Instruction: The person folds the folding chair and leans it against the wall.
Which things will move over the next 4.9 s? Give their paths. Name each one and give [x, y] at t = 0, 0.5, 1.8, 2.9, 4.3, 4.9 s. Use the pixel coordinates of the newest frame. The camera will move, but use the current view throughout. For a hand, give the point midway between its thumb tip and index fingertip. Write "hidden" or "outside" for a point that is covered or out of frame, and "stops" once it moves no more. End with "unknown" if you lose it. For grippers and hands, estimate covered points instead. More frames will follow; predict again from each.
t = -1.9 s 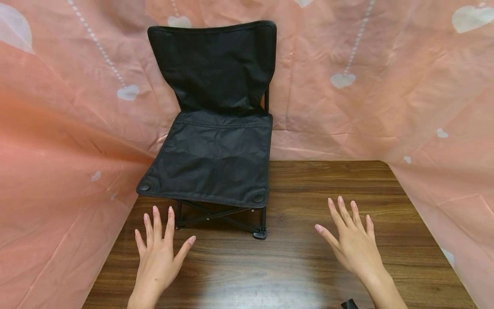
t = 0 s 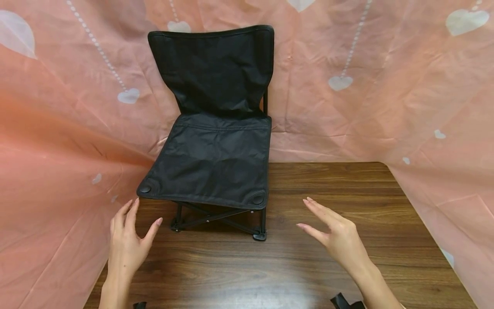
left hand: [153, 210] [156, 202] [157, 194] [161, 196] [157, 195] [157, 194]
right hand: [306, 214] [294, 212] [266, 216] [256, 210] stops

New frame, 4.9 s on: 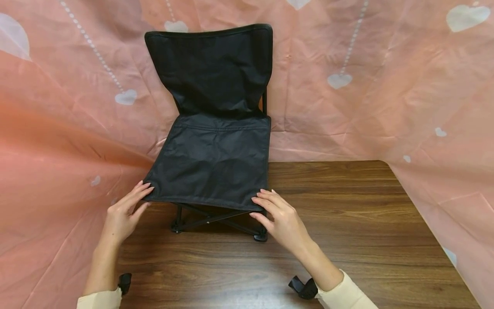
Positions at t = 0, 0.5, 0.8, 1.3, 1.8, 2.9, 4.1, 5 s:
black folding chair: [216, 133] [218, 132] [220, 133] [223, 133] [226, 134] [235, 136] [248, 139] [261, 140]
left hand: [155, 196] [158, 195] [160, 196] [163, 200] [167, 203] [179, 209] [194, 214] [208, 222]
right hand: [257, 208] [259, 208] [262, 209] [267, 208] [274, 208] [291, 212] [311, 217] [328, 222]

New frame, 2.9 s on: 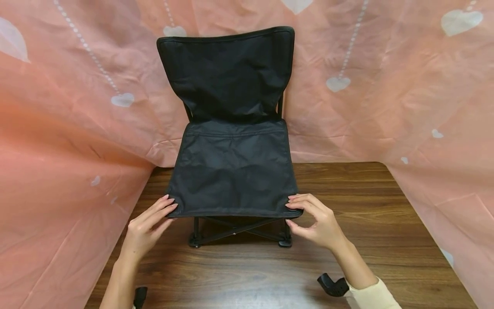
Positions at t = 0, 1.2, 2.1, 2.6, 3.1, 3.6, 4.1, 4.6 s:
black folding chair: [235, 139] [248, 142] [261, 143] [265, 144] stops
left hand: [179, 212] [193, 218] [208, 226] [213, 226] [212, 223] [213, 227] stops
right hand: [292, 214] [311, 219] [329, 225] [334, 228] [333, 226] [334, 231] stops

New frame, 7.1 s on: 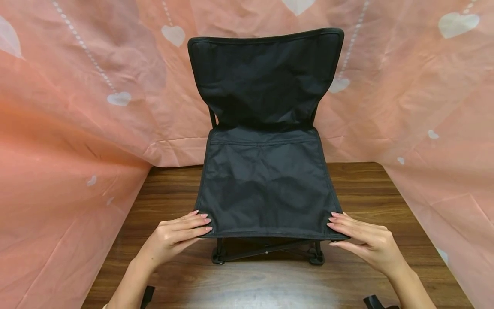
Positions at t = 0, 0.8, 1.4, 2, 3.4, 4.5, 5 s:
black folding chair: [265, 149] [267, 150] [267, 151] [267, 153] [271, 163] [278, 169] [279, 172]
left hand: [210, 234] [214, 232] [215, 230] [219, 224] [250, 210] [273, 208] [278, 208]
right hand: [338, 238] [340, 235] [337, 232] [335, 228] [321, 215] [306, 215] [300, 215]

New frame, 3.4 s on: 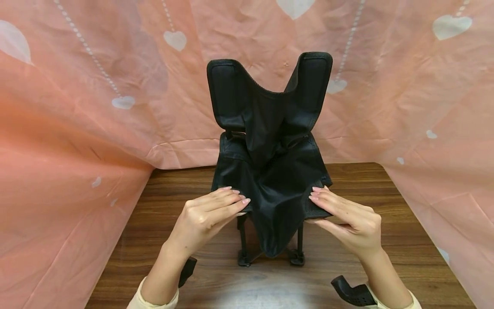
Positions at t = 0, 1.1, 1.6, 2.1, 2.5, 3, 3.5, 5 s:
black folding chair: [270, 163] [277, 169] stops
left hand: [249, 208] [271, 205] [276, 204] [277, 204] [277, 204] [278, 209] [275, 210] [238, 224]
right hand: [317, 212] [302, 212] [297, 211] [294, 211] [295, 210] [298, 211] [300, 209] [306, 228]

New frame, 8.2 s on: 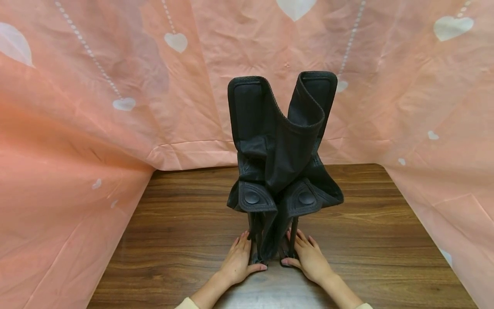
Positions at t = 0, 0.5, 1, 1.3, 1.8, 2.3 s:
black folding chair: [279, 171] [277, 164] [274, 155] [272, 150] [270, 142] [267, 137]
left hand: [262, 252] [262, 244] [260, 234] [259, 228] [259, 220] [257, 213]
right hand: [289, 246] [287, 242] [285, 232] [284, 226] [281, 218] [280, 211]

